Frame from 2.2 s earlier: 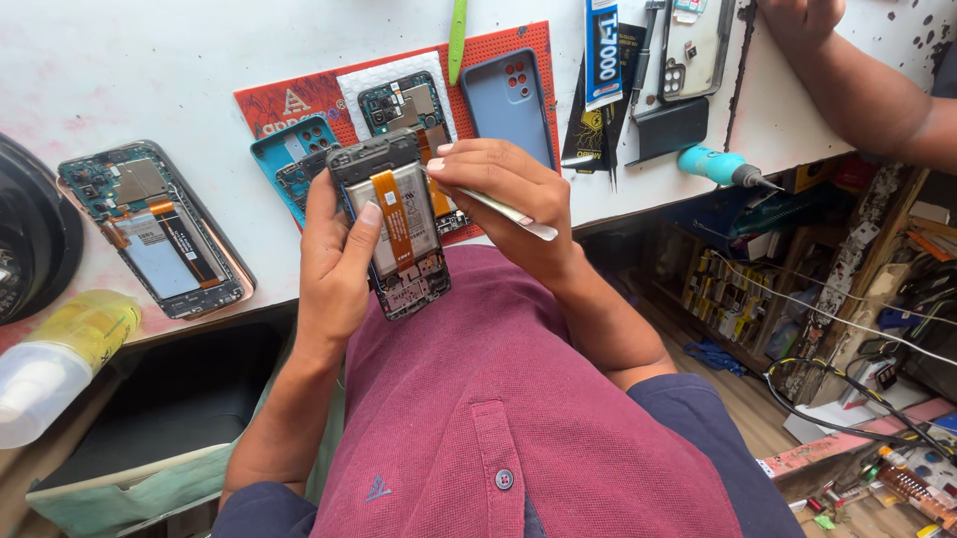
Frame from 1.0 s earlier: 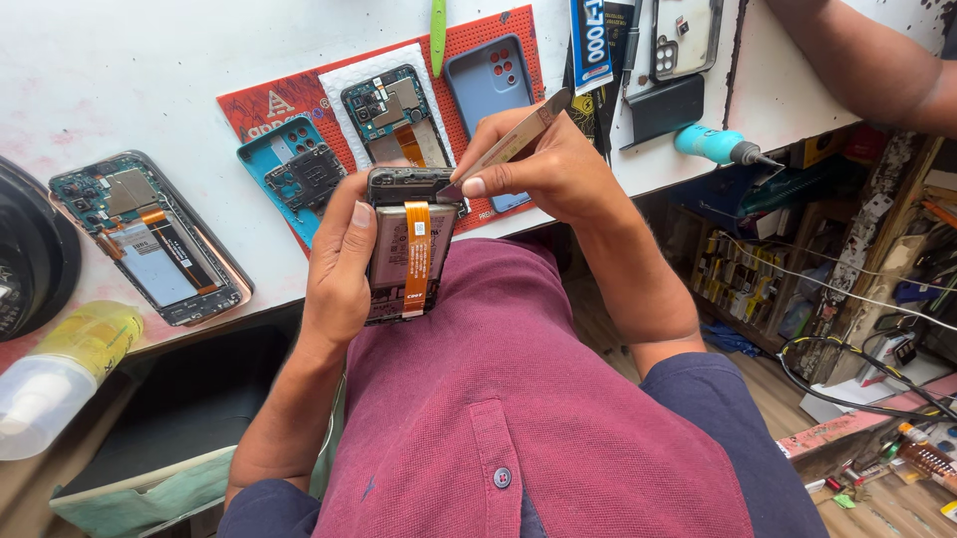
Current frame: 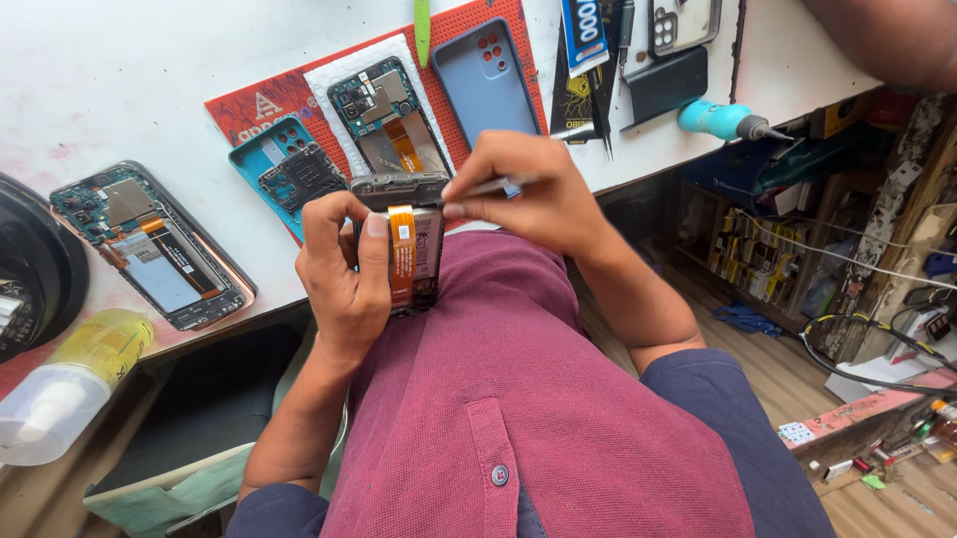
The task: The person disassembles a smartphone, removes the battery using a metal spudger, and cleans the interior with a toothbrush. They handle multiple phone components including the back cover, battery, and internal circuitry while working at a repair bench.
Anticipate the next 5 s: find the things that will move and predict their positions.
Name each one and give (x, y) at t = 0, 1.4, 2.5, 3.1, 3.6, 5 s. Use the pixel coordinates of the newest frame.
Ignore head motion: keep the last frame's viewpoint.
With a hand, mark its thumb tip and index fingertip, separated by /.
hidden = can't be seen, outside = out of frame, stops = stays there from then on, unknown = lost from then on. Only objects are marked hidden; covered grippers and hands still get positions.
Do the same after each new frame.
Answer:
black phone chassis with orange flex cable: (401, 242) (385, 231) (409, 222) (411, 228) (403, 236) (396, 232)
silver phone battery: (411, 247) (393, 230) (415, 221) (414, 233) (408, 242) (399, 243)
flat metal spudger: (490, 185) (479, 189) (473, 176) (458, 192) (484, 224) (523, 79)
left hand: (373, 218)/(360, 217) (343, 199)/(348, 190) (391, 214)/(390, 180) (400, 174)/(380, 183) (391, 182)/(374, 189) (380, 200)/(373, 194)
right hand: (447, 217)/(452, 192) (432, 202)/(441, 187) (437, 196)/(437, 179) (420, 207)/(420, 190) (434, 229)/(442, 212) (527, 126)/(546, 80)

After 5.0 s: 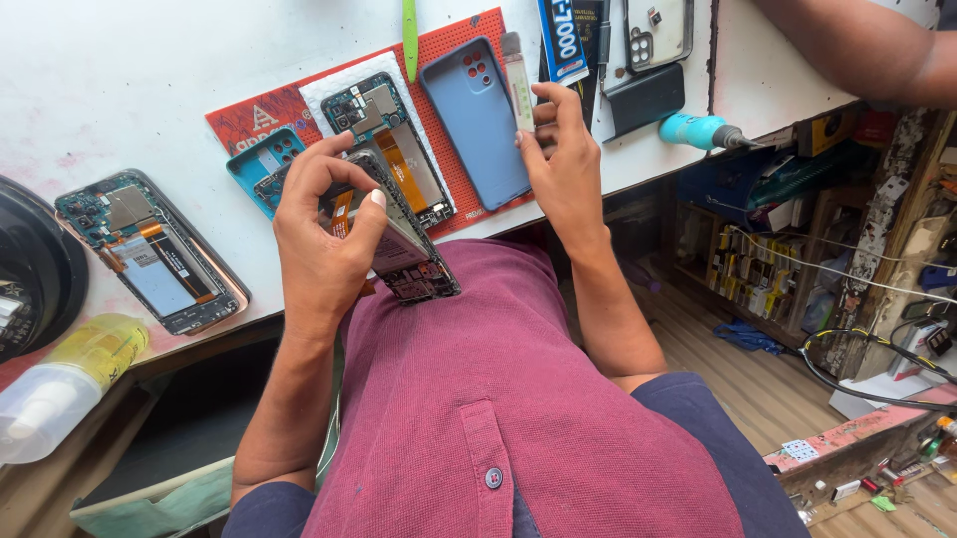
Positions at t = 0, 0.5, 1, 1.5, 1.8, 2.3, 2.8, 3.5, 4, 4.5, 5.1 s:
black phone chassis with orange flex cable: (389, 229) (396, 231) (405, 228) (400, 196) (398, 190) (412, 193) (414, 193) (422, 197) (425, 197) (441, 179) (393, 194)
silver phone battery: (392, 239) (389, 243) (375, 234) (379, 200) (372, 197) (373, 204) (372, 202) (378, 199) (389, 195) (451, 165) (404, 196)
left hand: (374, 196)/(367, 190) (370, 210)/(368, 193) (390, 211)/(351, 177) (426, 238)/(322, 153) (413, 239)/(363, 155) (414, 241)/(360, 163) (413, 240)/(356, 168) (418, 237)/(355, 171) (427, 235)/(362, 166) (441, 275)/(337, 162) (361, 268)/(331, 200)
right hand: (522, 131)/(540, 86) (436, 215)/(390, 177) (417, 261)/(384, 187) (416, 267)/(400, 160) (417, 268)/(404, 159) (424, 264)/(419, 153) (430, 261)/(421, 153) (442, 257)/(434, 148) (442, 255)/(435, 153) (457, 226)/(443, 127) (454, 184)/(459, 118)

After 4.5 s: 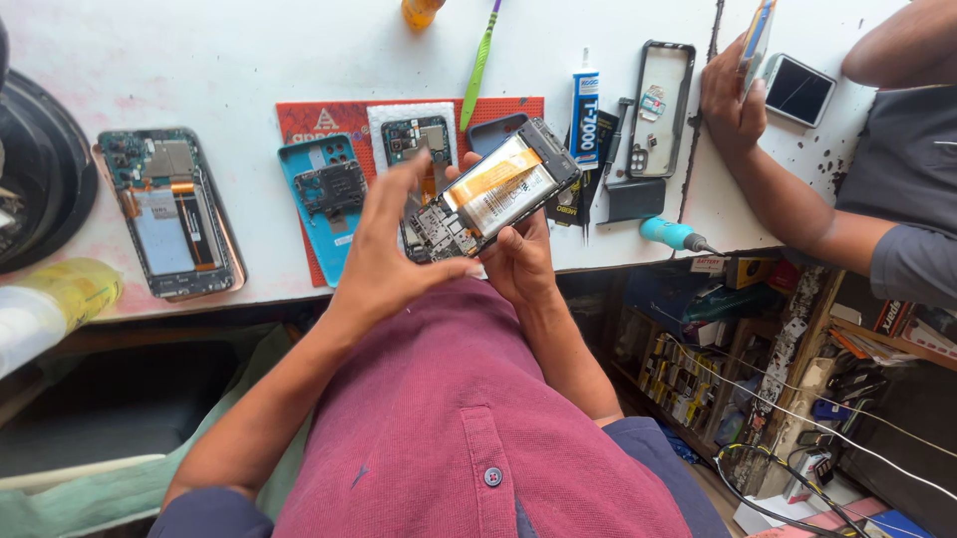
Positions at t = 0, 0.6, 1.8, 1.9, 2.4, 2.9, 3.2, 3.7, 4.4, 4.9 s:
black phone chassis with orange flex cable: (490, 194) (455, 192) (427, 222) (428, 239) (408, 220) (420, 218) (421, 223) (426, 222) (428, 222) (421, 204)
silver phone battery: (502, 185) (464, 196) (455, 230) (452, 247) (424, 235) (434, 240) (437, 243) (437, 247) (440, 254) (451, 234)
left hand: (478, 270)/(424, 150) (403, 249)/(419, 176) (411, 272)/(425, 174) (395, 290)/(416, 180) (385, 202)/(395, 131) (394, 197)/(394, 132) (399, 196)/(398, 137) (404, 202)/(402, 140) (415, 209)/(419, 147) (409, 172)/(416, 129)
right hand: (500, 233)/(498, 156) (500, 201)/(523, 149) (488, 218)/(492, 210) (489, 235)/(485, 226) (424, 281)/(441, 234) (432, 288)/(442, 218) (435, 291)/(445, 222) (436, 298)/(449, 235) (429, 309)/(451, 245) (446, 264)/(465, 246)

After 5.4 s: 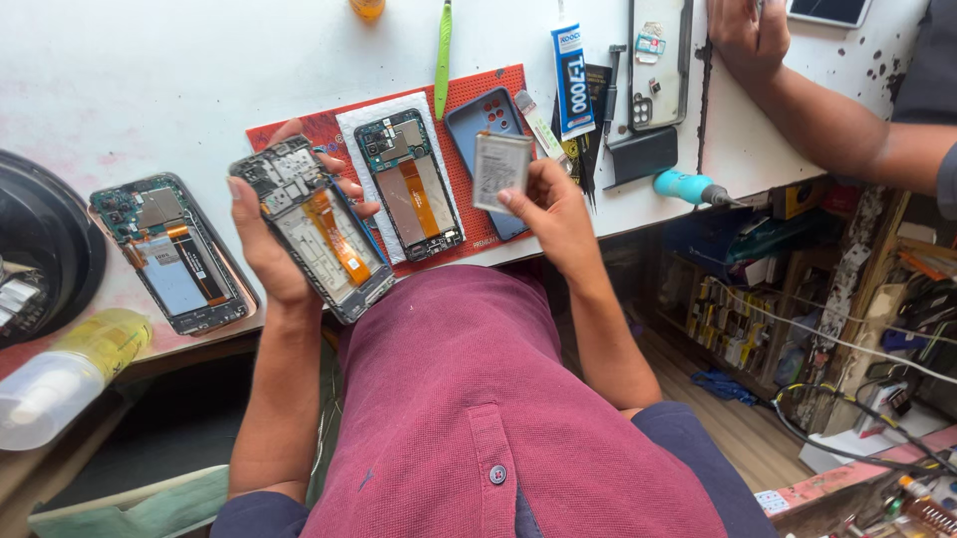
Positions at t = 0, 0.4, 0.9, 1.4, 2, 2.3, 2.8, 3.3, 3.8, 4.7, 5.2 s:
black phone chassis with orange flex cable: (313, 229) (279, 247) (270, 263) (296, 255) (349, 212) (337, 209) (296, 197) (291, 169) (215, 152) (258, 172) (267, 175)
silver phone battery: (501, 172) (455, 180) (416, 201) (419, 186) stops
black precision screwdriver: (610, 102) (610, 102) (610, 102) (610, 102) (610, 102) (610, 102) (610, 102) (610, 102) (610, 102) (355, 235) (340, 247)
left hand: (228, 185)/(296, 122) (178, 209)/(255, 140) (156, 231)/(244, 144) (180, 213)/(286, 135) (333, 232)/(313, 111) (290, 217)/(303, 109) (196, 171)/(267, 99) (229, 193)/(309, 139) (157, 193)/(245, 139) (198, 191)/(281, 133) (206, 191)/(282, 133)
right hand: (501, 195)/(507, 180) (464, 200)/(464, 185) (432, 217)/(434, 188) (526, 224)/(489, 197) (390, 263)/(387, 208) (396, 263)/(386, 214) (396, 257)/(384, 214) (414, 222)/(407, 189) (630, 96)/(651, 63) (340, 254)/(369, 216) (339, 266)/(358, 236)

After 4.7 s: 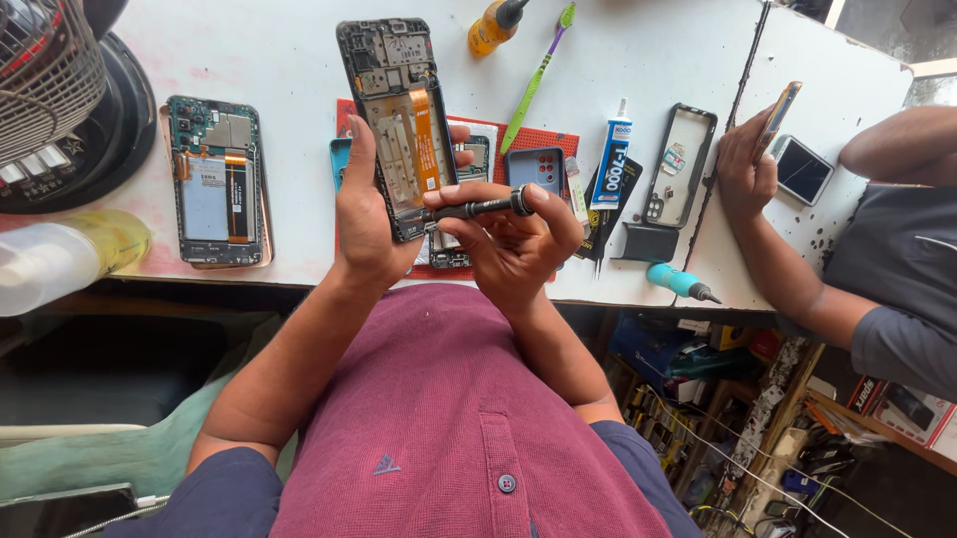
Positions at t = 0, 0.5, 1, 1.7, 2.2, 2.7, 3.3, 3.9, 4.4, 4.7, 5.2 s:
black phone chassis with orange flex cable: (399, 129) (403, 134) (416, 135) (412, 134) (411, 132) (389, 113) (362, 116) (295, 107) (318, 110) (312, 111) (301, 111)
black precision screwdriver: (481, 208) (464, 213) (465, 231) (454, 219) (476, 200) (447, 211) (487, 212) (555, 223) (558, 221) (554, 222) (455, 237)
left hand: (345, 122)/(431, 107) (348, 125)/(430, 107) (367, 127)/(449, 120) (365, 125)/(446, 119) (363, 122)/(443, 112) (372, 144)/(399, 107) (330, 138)/(385, 104) (236, 110)/(316, 83) (260, 116)/(339, 99) (252, 118)/(332, 89) (236, 115)/(318, 87)
right hand: (446, 223)/(527, 191) (444, 232)/(508, 204) (433, 257)/(499, 217) (470, 248)/(490, 212) (517, 206)/(532, 182) (426, 227)/(450, 188) (467, 223)/(487, 190) (533, 224)/(553, 203) (542, 221)/(559, 200) (538, 222)/(556, 202) (450, 244)/(457, 216)

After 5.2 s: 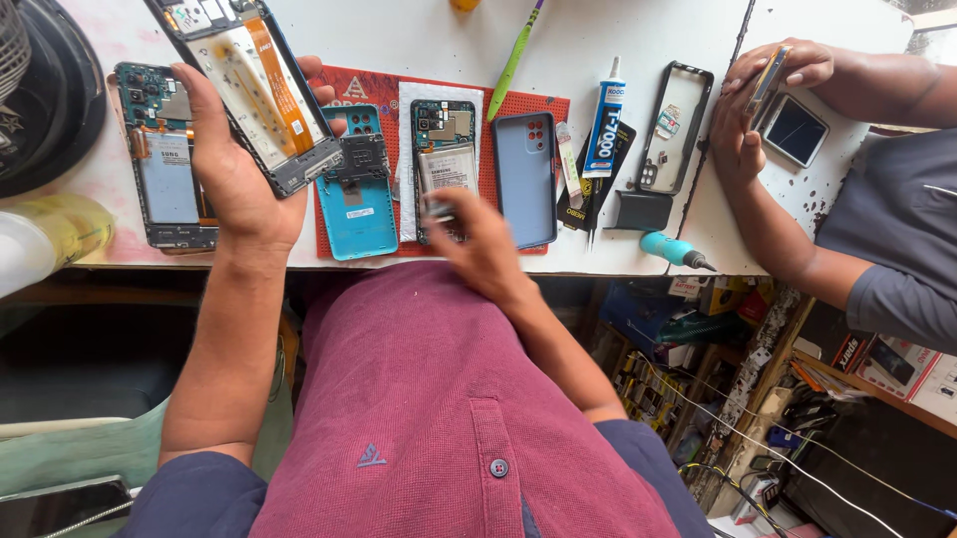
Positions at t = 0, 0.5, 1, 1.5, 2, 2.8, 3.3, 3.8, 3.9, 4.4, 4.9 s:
black phone chassis with orange flex cable: (254, 78) (301, 95) (351, 103) (357, 110) (366, 111) (364, 100) (302, 94) (286, 87) (280, 89) (280, 91) (301, 91)
black precision screwdriver: (435, 214) (458, 193) (417, 203) (393, 212) (415, 209) (414, 207) (384, 201) (365, 203) (379, 192) (430, 195) (423, 190)
left hand: (176, 84)/(272, 50) (231, 96)/(338, 74) (288, 103)/(380, 81) (293, 105)/(382, 84) (308, 107)/(393, 89) (308, 99)/(390, 84) (245, 99)/(335, 67) (235, 101)/(325, 67) (228, 102)/(310, 60) (207, 91)/(318, 66) (227, 90)/(334, 58)
right hand: (430, 222)/(436, 191) (467, 192)/(503, 157) (424, 212)/(464, 189) (391, 233)/(434, 202) (428, 220)/(436, 203) (434, 215)/(450, 191) (371, 215)/(371, 173) (351, 205)/(348, 182) (363, 202)/(360, 178) (446, 196)/(484, 175) (437, 197)/(474, 172)

